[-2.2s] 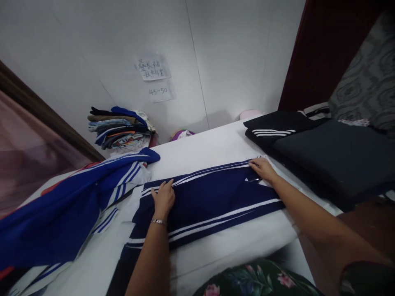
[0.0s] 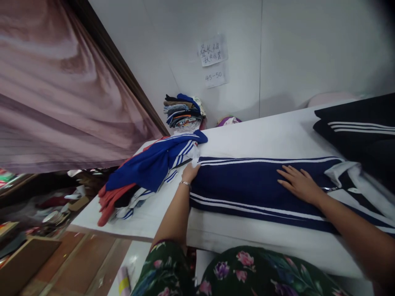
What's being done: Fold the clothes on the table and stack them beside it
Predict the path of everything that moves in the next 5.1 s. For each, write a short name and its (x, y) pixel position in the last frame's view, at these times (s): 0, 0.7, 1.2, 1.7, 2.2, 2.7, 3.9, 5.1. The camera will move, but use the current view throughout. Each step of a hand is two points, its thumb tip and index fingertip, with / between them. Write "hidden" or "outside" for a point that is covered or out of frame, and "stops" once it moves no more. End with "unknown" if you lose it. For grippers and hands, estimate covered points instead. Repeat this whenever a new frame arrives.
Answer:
navy top with white stripes and collar: (262, 187) (264, 186) (265, 185) (263, 185) (264, 185) (260, 187) (253, 184) (245, 180)
left hand: (199, 164)/(193, 165) (196, 163)/(191, 162) (200, 170)/(195, 170) (187, 180)/(184, 182) (188, 182)/(184, 184) (184, 182)/(181, 184) (235, 200)/(236, 197) (306, 175)/(304, 170)

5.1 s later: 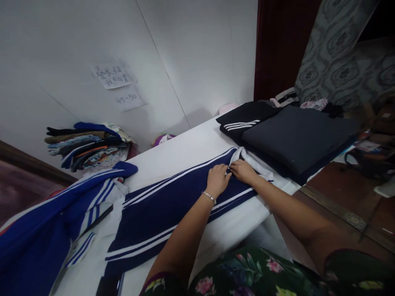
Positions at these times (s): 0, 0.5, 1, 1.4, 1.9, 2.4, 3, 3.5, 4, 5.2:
navy top with white stripes and collar: (185, 197) (190, 194) (190, 195) (188, 194) (190, 193) (193, 195) (195, 192) (199, 195) (196, 196) (194, 199)
left hand: (224, 170)/(223, 167) (239, 182)/(236, 172) (239, 181)/(235, 173) (237, 182)/(236, 172) (237, 208)/(237, 198) (232, 208)/(231, 202) (207, 200)/(207, 195) (192, 187)/(192, 185) (165, 187)/(166, 184) (165, 187)/(162, 181)
right hand: (230, 171)/(229, 170) (240, 156)/(234, 154) (238, 156)/(236, 152) (237, 180)/(233, 173) (271, 176)/(266, 171) (271, 176)/(265, 171) (225, 178)/(218, 175) (215, 173)/(209, 172) (201, 178)/(202, 171) (200, 179)/(200, 171)

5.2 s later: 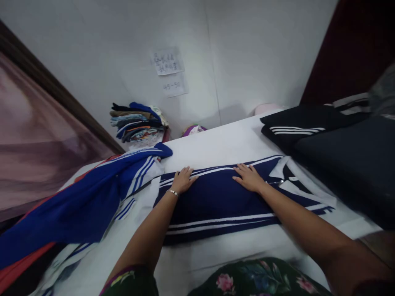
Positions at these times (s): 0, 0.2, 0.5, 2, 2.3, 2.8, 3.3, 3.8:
navy top with white stripes and collar: (222, 196) (222, 195) (223, 193) (229, 193) (229, 196) (231, 197) (230, 197) (225, 200)
left hand: (196, 176)/(193, 169) (196, 176)/(193, 169) (196, 176)/(192, 168) (190, 177)/(189, 170) (189, 209)/(190, 203) (183, 231)/(186, 225) (171, 234)/(180, 225) (143, 231)/(137, 229)
right hand: (233, 177)/(233, 169) (235, 174)/(234, 167) (265, 156)/(269, 156) (250, 181)/(248, 174) (251, 214)/(243, 204) (251, 225)/(243, 217) (255, 225)/(249, 218) (253, 234)/(247, 221)

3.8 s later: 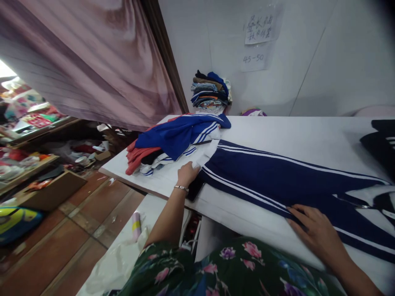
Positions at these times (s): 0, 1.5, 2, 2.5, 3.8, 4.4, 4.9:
navy top with white stripes and collar: (273, 181) (276, 179) (276, 181) (274, 180) (276, 182) (272, 182) (264, 179)
right hand: (290, 220)/(286, 210) (288, 216)/(282, 209) (288, 216)/(281, 210) (287, 217)/(281, 210) (335, 171)/(333, 169) (341, 173)/(351, 178) (349, 170)/(351, 176)

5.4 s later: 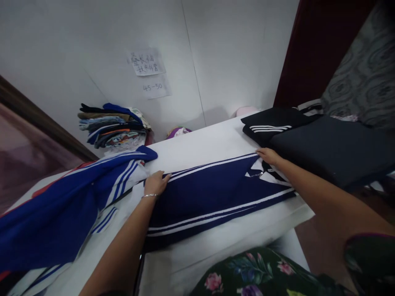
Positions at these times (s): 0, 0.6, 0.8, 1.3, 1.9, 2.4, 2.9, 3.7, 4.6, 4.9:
navy top with white stripes and collar: (212, 193) (211, 189) (213, 189) (217, 191) (223, 191) (221, 194) (220, 191) stops
left hand: (169, 175)/(164, 174) (179, 206)/(177, 195) (189, 231)/(188, 209) (183, 235)/(191, 213) (170, 237)/(188, 213) (158, 248)/(172, 221) (145, 251)/(157, 226) (147, 218)/(155, 208) (156, 195)/(150, 190) (148, 196)/(139, 199)
right hand: (256, 152)/(253, 154) (286, 177)/(280, 173) (288, 181)/(287, 174) (295, 180)/(289, 174) (267, 202)/(261, 190) (251, 219)/(242, 206) (231, 218)/(223, 208) (237, 200)/(228, 198) (216, 193)/(214, 181) (217, 194)/(214, 182)

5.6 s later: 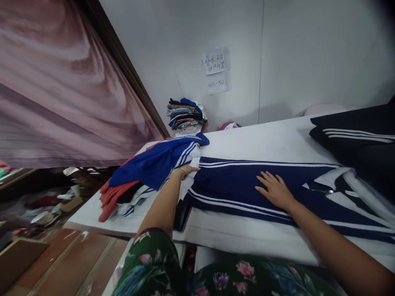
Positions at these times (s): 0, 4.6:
navy top with white stripes and collar: (258, 187) (305, 191)
left hand: (200, 169)/(194, 169) (297, 194)/(296, 180)

